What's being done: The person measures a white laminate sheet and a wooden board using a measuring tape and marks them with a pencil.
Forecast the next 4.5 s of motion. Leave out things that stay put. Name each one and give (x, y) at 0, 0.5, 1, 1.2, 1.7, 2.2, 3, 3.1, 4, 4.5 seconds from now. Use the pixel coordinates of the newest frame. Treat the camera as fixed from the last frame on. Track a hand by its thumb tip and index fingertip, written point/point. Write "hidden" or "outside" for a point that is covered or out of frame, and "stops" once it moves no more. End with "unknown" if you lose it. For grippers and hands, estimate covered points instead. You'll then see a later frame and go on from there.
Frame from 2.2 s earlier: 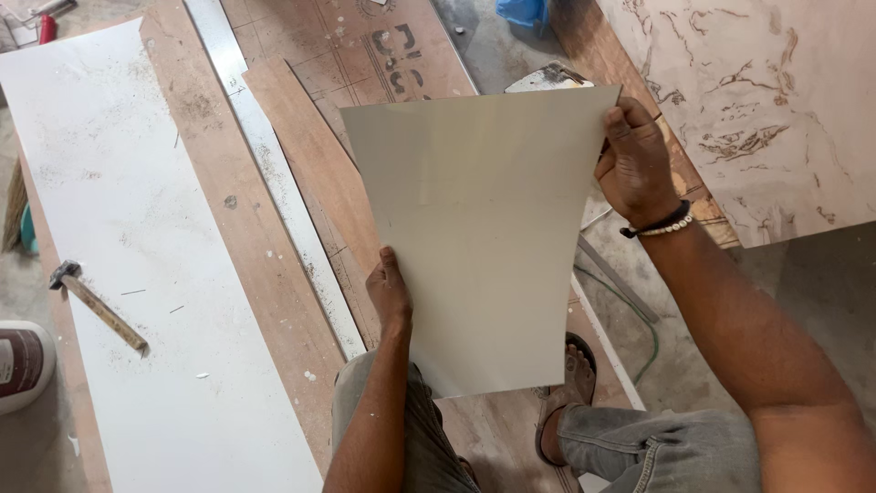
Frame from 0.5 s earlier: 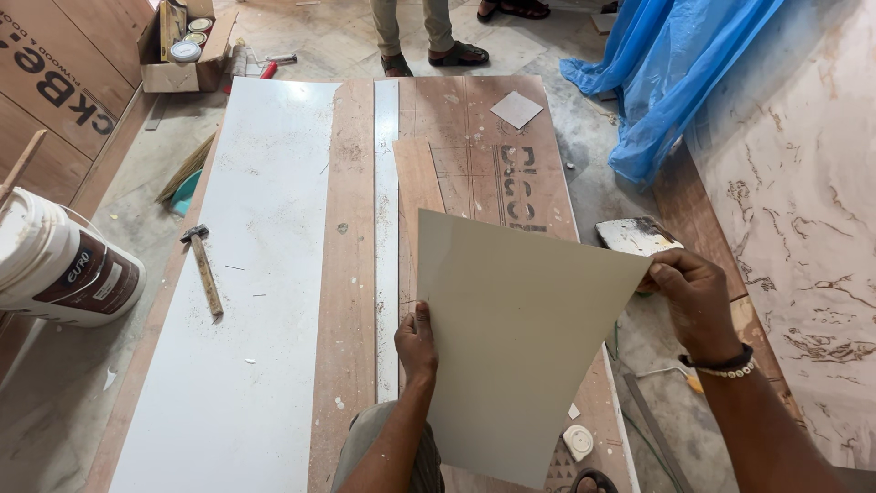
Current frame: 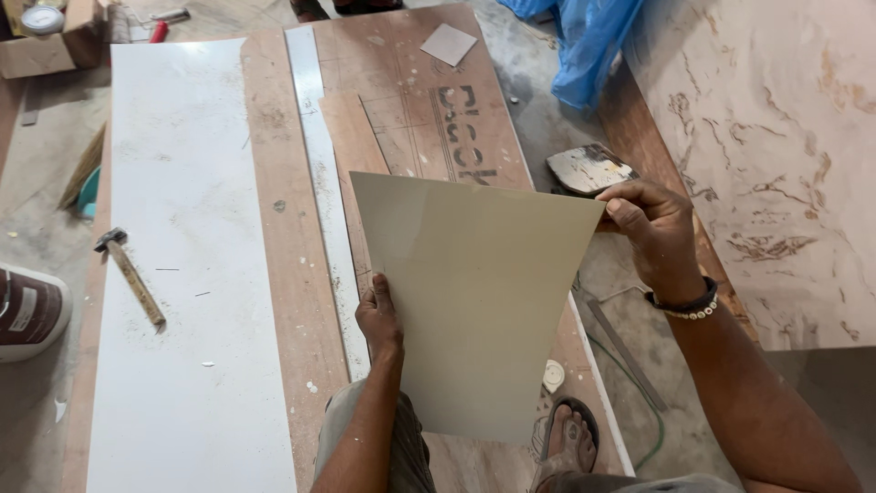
right hand: (616, 202)/(602, 203) (615, 210)/(604, 213) (611, 204)/(599, 208) (619, 200)/(602, 205) (602, 193)/(593, 190) (602, 201)/(591, 203) (612, 201)/(603, 205) (611, 200)/(597, 201) (597, 208)/(586, 206) (604, 204)/(590, 203)

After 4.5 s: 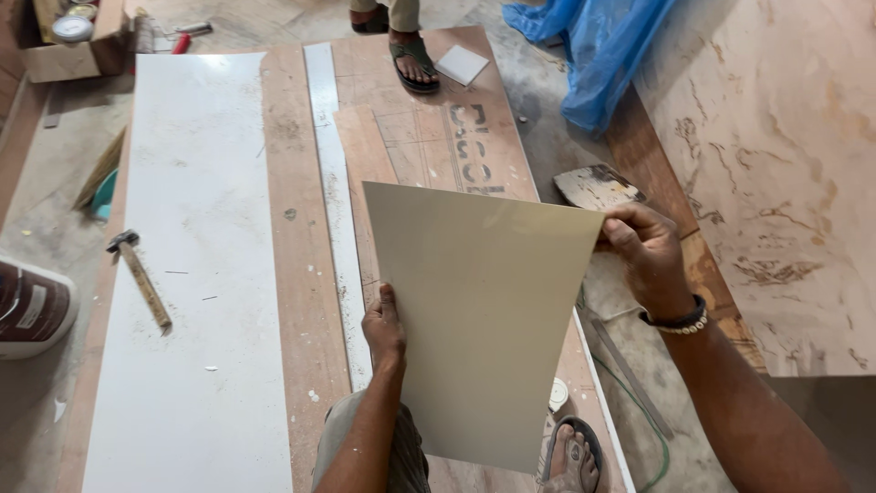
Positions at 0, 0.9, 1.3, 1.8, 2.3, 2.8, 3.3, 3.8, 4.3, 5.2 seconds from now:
small white laminate sheet: (482, 318) (474, 330) (469, 326) (466, 319) (463, 319) (467, 322) (470, 317) (474, 317) (469, 314) (477, 323)
right hand: (613, 223)/(599, 222) (617, 230)/(603, 233) (612, 223)/(597, 227) (614, 221)/(595, 225) (602, 223)/(587, 223) (602, 217)/(590, 226) (609, 221)/(596, 222) (611, 219)/(599, 218) (603, 216)/(587, 214) (604, 227)/(583, 237)

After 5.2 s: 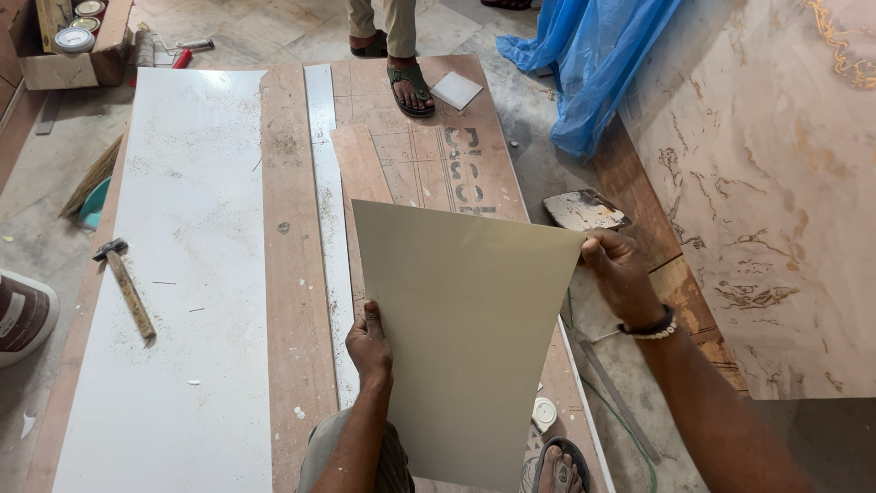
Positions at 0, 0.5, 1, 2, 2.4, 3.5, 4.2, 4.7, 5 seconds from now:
small white laminate sheet: (465, 336) (476, 360) (483, 377) (475, 354) (478, 355) (473, 349) (473, 343) (467, 342) (461, 339)
left hand: (368, 306)/(381, 339) (381, 308)/(392, 341) (401, 306)/(412, 334) (380, 304)/(394, 333) (381, 304)/(392, 336) (376, 306)/(387, 337) (373, 307)/(386, 340) (367, 310)/(385, 340) (365, 303)/(381, 336)
right hand: (591, 244)/(571, 253) (596, 310)/(614, 317) (603, 382)/(617, 362) (590, 298)/(571, 290) (596, 304)/(576, 298) (596, 262)/(580, 259) (593, 255)/(588, 247) (597, 249)/(583, 254) (594, 234)/(583, 251)

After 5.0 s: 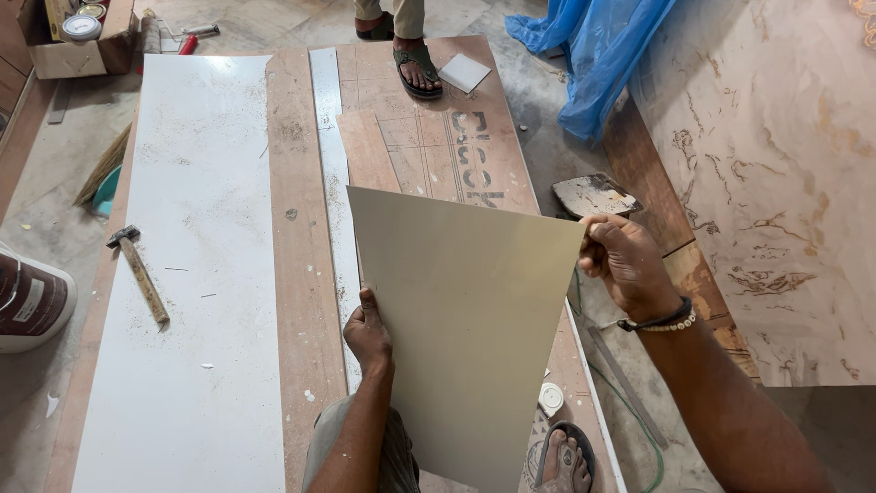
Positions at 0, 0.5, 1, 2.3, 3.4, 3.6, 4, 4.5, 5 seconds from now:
small white laminate sheet: (458, 329) (460, 320) (461, 312) (442, 286) (525, 235) (513, 256) (510, 244) (467, 228) (447, 254)
left hand: (363, 292)/(380, 326) (362, 294)/(379, 325) (367, 291)/(383, 321) (352, 296)/(380, 299) (441, 333)/(434, 335) (435, 331)/(432, 337) (427, 320)/(432, 331) (414, 310)/(421, 325) (408, 314)/(414, 328)
right hand: (595, 221)/(583, 239) (595, 223)/(584, 225) (598, 224)/(586, 227) (524, 302)/(528, 307) (582, 256)/(570, 259) (574, 267)/(570, 272) (568, 264)/(560, 264) (541, 289)/(534, 293) (566, 347)/(574, 335)

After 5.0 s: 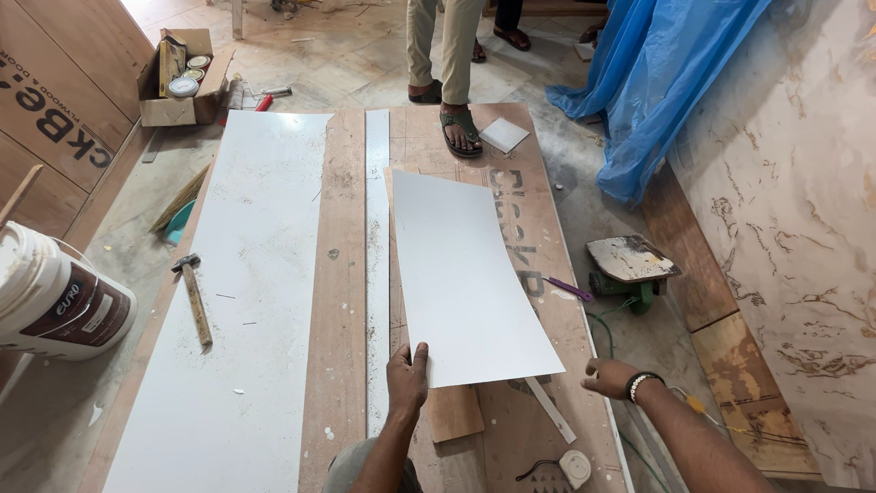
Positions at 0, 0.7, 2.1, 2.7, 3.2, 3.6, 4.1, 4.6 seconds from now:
small white laminate sheet: (463, 281) (440, 297) (440, 314) (444, 315) stops
white and blue measuring tape: (575, 467) (575, 463) (579, 422) (584, 374) (508, 453) (497, 436) (585, 401) (613, 404)
left hand: (423, 341)/(428, 356) (402, 361)/(409, 366) (416, 375)/(409, 381) (426, 369)/(388, 385) (492, 422)/(489, 411) (473, 415)/(465, 411) (432, 366)/(429, 371) (378, 363)/(374, 367)
right hand: (581, 383)/(589, 371) (569, 492)/(545, 442) (564, 437)/(569, 415) (577, 350)/(571, 351) (507, 413)/(498, 417) (485, 425)/(480, 407) (574, 401)/(574, 398) (584, 393)/(588, 400)

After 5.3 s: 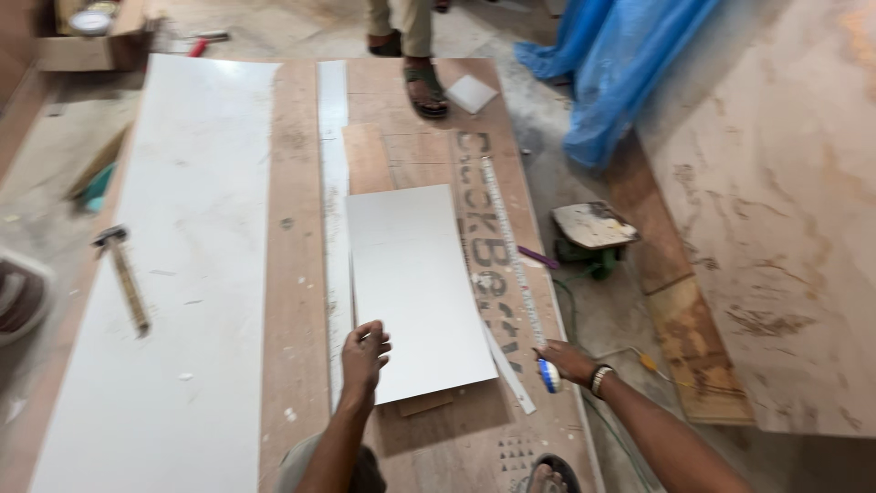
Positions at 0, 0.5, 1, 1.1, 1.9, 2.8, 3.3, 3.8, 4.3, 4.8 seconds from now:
white and blue measuring tape: (549, 373) (536, 371) (552, 360) (552, 359) (522, 376) (517, 352) (518, 347) (507, 351) (501, 346) (506, 343)
left hand: (379, 323)/(379, 326) (368, 323)/(378, 330) (374, 319)/(353, 325) (379, 320)/(355, 323) (374, 370)/(366, 373) (370, 335)/(364, 335) (380, 347)/(371, 346) (386, 335)/(361, 322) (426, 348)/(372, 341) (429, 343)/(372, 348)
right hand: (536, 349)/(537, 360) (517, 361)/(511, 365) (521, 346)/(536, 364) (519, 349)/(535, 367) (501, 357)/(521, 364) (491, 336)/(503, 342) (494, 340)/(494, 344) (492, 347)/(496, 348) (489, 343)/(492, 346) (489, 334)/(493, 341)

